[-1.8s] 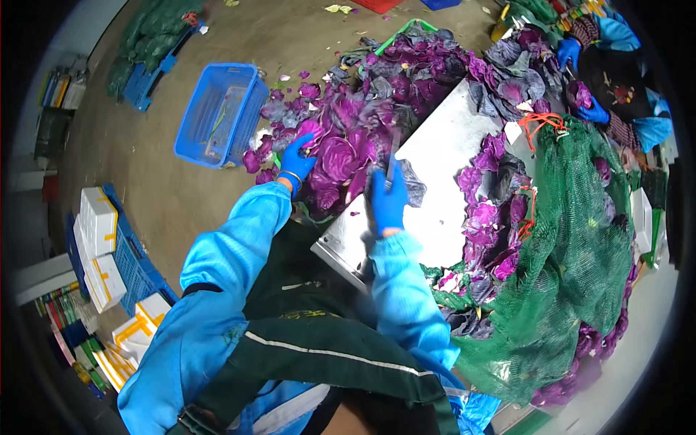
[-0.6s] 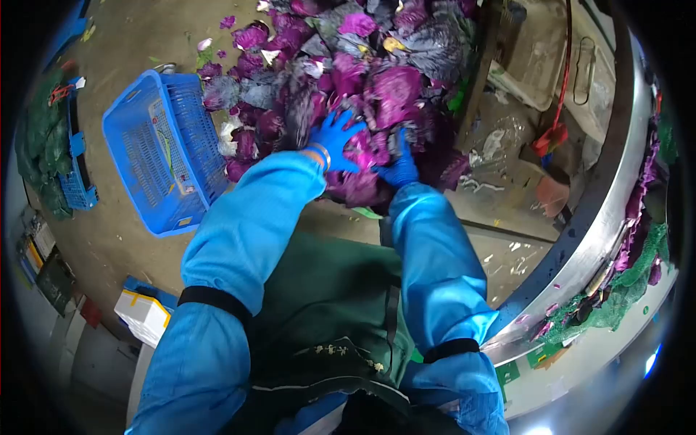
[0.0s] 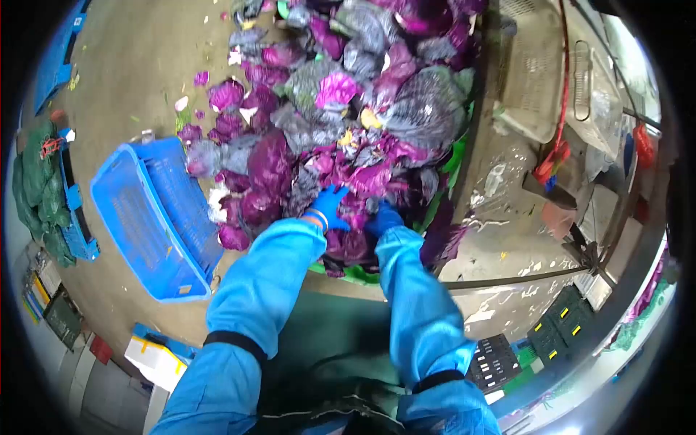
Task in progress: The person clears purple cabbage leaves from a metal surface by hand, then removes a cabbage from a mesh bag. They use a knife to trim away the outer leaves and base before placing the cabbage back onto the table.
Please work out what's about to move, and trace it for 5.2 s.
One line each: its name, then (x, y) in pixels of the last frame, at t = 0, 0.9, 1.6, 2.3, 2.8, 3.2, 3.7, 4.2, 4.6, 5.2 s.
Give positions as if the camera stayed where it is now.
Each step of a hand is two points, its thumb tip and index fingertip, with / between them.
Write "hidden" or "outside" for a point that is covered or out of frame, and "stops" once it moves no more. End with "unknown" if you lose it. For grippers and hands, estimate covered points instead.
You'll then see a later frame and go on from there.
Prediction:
curved knife with wooden handle: hidden hidden hidden (622, 373) (631, 359) (617, 370) (656, 311) hidden hidden hidden
green mesh bag: (607, 270) (607, 270) (607, 270) (607, 270) (607, 270) (607, 270) (619, 271) (635, 331) hidden (646, 278)
bunch of loose purple cabbage leaves: (359, 196) (368, 154) (351, 180) hidden hidden hidden hidden hidden hidden hidden
left hand: (350, 229)/(347, 187) (358, 138)/(351, 88) (341, 226)/(328, 173) (356, 293)/(342, 258) (603, 383)/(620, 373) (632, 329)/(650, 328) unknown
right hand: (368, 221)/(381, 198) (377, 124)/(390, 111) (369, 173)/(381, 156) (597, 401)/(622, 387) (611, 364)/(613, 352) (619, 363)/(621, 357) (652, 313)/(651, 311) unknown

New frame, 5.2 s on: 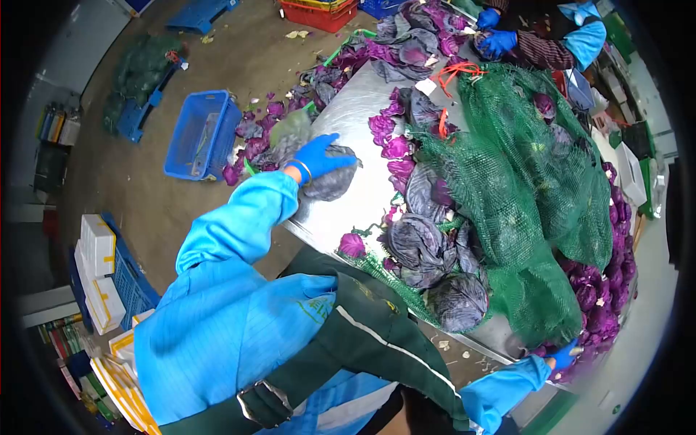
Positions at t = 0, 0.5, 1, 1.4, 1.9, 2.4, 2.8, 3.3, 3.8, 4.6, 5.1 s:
curved knife with wooden handle: (458, 242) (345, 185) (395, 151) (382, 142) (348, 182) (347, 179) (348, 152) (321, 125) (329, 132) (315, 146) (348, 148)
purple cabbage: (329, 174) (330, 168) (332, 155) (328, 161) (332, 161) (333, 161) (312, 160) (309, 174) (317, 168) (319, 168) (323, 168)
left hand: (351, 162)/(337, 136) (314, 167)/(310, 147) (332, 167)/(321, 135) (331, 172)/(332, 131) (333, 173)/(334, 133) (335, 172)/(337, 132) (305, 169)/(299, 129) (296, 176)/(295, 147) (310, 163)/(309, 139) (315, 172)/(317, 138) (314, 163)/(307, 148)
right hand: (577, 340)/(579, 350) (321, 191)/(360, 174) (378, 158)/(389, 157) (372, 153)/(387, 148) (340, 193)/(347, 196) (339, 196)/(348, 196) (344, 174)/(361, 150) (323, 140)/(333, 122) (335, 157)/(344, 149) (331, 162)/(334, 139) (347, 161)/(360, 145)

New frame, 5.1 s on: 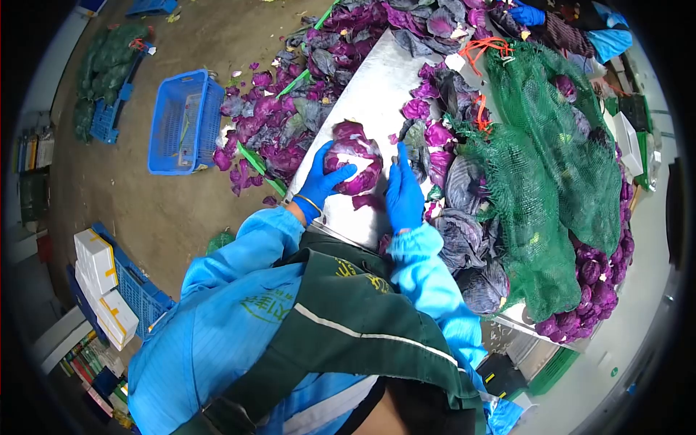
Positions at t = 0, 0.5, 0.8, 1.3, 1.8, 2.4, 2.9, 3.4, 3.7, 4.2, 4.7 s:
curved knife with wooden handle: (398, 154) (413, 145) (421, 162) (369, 148) (413, 150) (383, 141) (437, 151) (414, 144) (393, 149) (389, 154) (373, 133)
purple cabbage: (353, 165) (358, 168) (346, 162) (358, 154) (356, 158) (360, 164) (358, 171) (357, 175) (348, 169) (341, 168) (321, 141)
left hand: (353, 170)/(335, 144) (365, 182)/(338, 144) (342, 171)/(345, 126) (365, 156)/(356, 119) (358, 174)/(336, 131) (375, 187)/(367, 135) (363, 203)/(354, 144) (355, 205)/(352, 146) (348, 201)/(338, 140) (345, 194)/(334, 135) (320, 143)/(313, 121)
right hand: (394, 168)/(406, 145) (408, 165)/(413, 160) (418, 186)/(426, 170) (382, 171)/(388, 142) (408, 173)/(401, 171) (386, 171)/(396, 149) (419, 171)/(419, 175) (397, 162)/(401, 166) (364, 181)/(379, 167) (372, 185)/(375, 182) (338, 169)/(379, 136)

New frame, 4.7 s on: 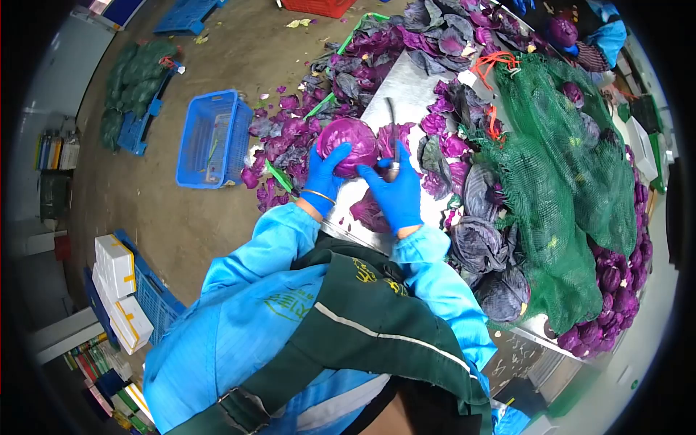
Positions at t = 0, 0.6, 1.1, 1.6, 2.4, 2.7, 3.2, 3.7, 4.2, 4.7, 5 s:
curved knife with wooden handle: (394, 139) (434, 148) (427, 141) (411, 141) (437, 153) (445, 160) (410, 149) (456, 156) (400, 158) (436, 168) (409, 163)
purple cabbage: (347, 147) (354, 151) (356, 162) (360, 168) (355, 157) (358, 158) (369, 156) (358, 159) (371, 181) (366, 190) (372, 175)
left hand: (346, 147)/(339, 130) (318, 141)/(352, 135) (316, 142)/(355, 140) (329, 149)/(356, 146) (318, 139)/(356, 136) (329, 135)/(363, 143) (341, 143)/(372, 146) (340, 148)/(353, 146) (358, 164)/(374, 166) (343, 180)/(364, 172) (366, 174)/(368, 140)
right hand: (363, 171)/(399, 143) (411, 172)/(424, 154) (400, 168)/(422, 137) (394, 177)/(396, 160) (411, 173)/(426, 151) (418, 173)/(423, 176) (382, 178)/(397, 171) (422, 179)/(428, 169) (387, 197)/(401, 166) (419, 185)/(429, 179) (384, 195)/(400, 173)

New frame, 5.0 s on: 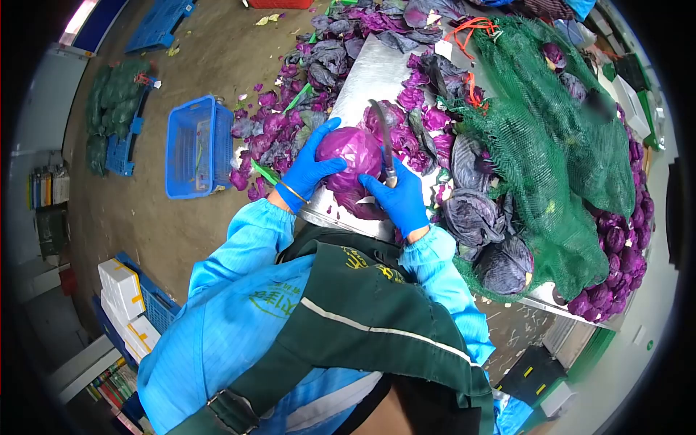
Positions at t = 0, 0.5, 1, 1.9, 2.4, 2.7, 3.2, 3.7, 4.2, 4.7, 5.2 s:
curved knife with wooden handle: (386, 141) (388, 143) (400, 142) (419, 149) (462, 158) (454, 172) (506, 240) (594, 294) (622, 244) (499, 218) (382, 185)
purple cabbage: (349, 159) (350, 161) (353, 149) (343, 143) (393, 142) (403, 140) (450, 170) (584, 239) (576, 231) (569, 224) (569, 224)
purple cabbage with gray outer leaves: (474, 217) (474, 217) (474, 217) (474, 217) (474, 217) (474, 217) (474, 217) (460, 205) (415, 210) (388, 190) (348, 176)
left hand: (341, 159)/(340, 124) (351, 170)/(343, 126) (309, 137)/(345, 133) (304, 133)/(347, 131) (371, 198)/(357, 119) (379, 178)/(375, 138) (478, 235)/(486, 189) (486, 268)/(512, 245) (459, 260)/(443, 215) (418, 218)/(402, 178) (354, 201)/(332, 154)
right hand: (363, 178)/(379, 153) (376, 175)/(391, 154) (377, 166)/(380, 147) (412, 176)/(423, 148) (436, 159)/(435, 140) (433, 192)/(436, 167) (515, 244)/(493, 239) (612, 296)/(609, 284) (624, 237)/(626, 223) (487, 237)/(485, 213) (383, 196)/(386, 171)

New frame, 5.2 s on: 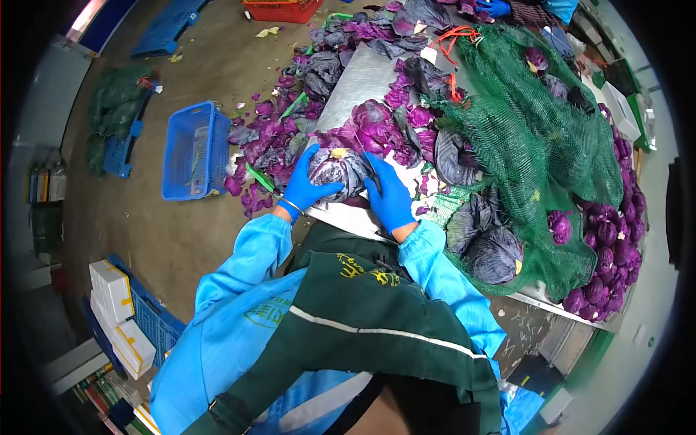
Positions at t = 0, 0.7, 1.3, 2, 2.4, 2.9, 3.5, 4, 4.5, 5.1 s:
curved knife with wooden handle: (368, 169) (381, 156) (355, 124) (334, 148) (388, 141) (364, 143) (394, 159) (343, 162) (393, 126) (355, 166)
purple cabbage with gray outer leaves: (338, 174) (362, 176) (337, 174) (342, 184) (355, 189) (354, 178) (352, 175) (353, 176) (354, 181) (355, 184)
left hand: (341, 186)/(322, 144) (368, 181)/(345, 136) (331, 182)/(302, 138) (336, 170)/(313, 160) (358, 198)/(334, 158) (351, 183)/(344, 147) (356, 189)/(323, 150) (355, 188)/(341, 143) (361, 198)/(323, 148) (362, 191)/(334, 150)
right hand: (368, 179)/(370, 155) (392, 175)/(389, 165) (353, 136)/(355, 119) (350, 167)/(346, 147) (390, 160)/(392, 153) (366, 156)/(364, 143) (399, 186)/(403, 166) (362, 172)/(354, 145) (396, 141)/(399, 133) (369, 182)/(370, 152)

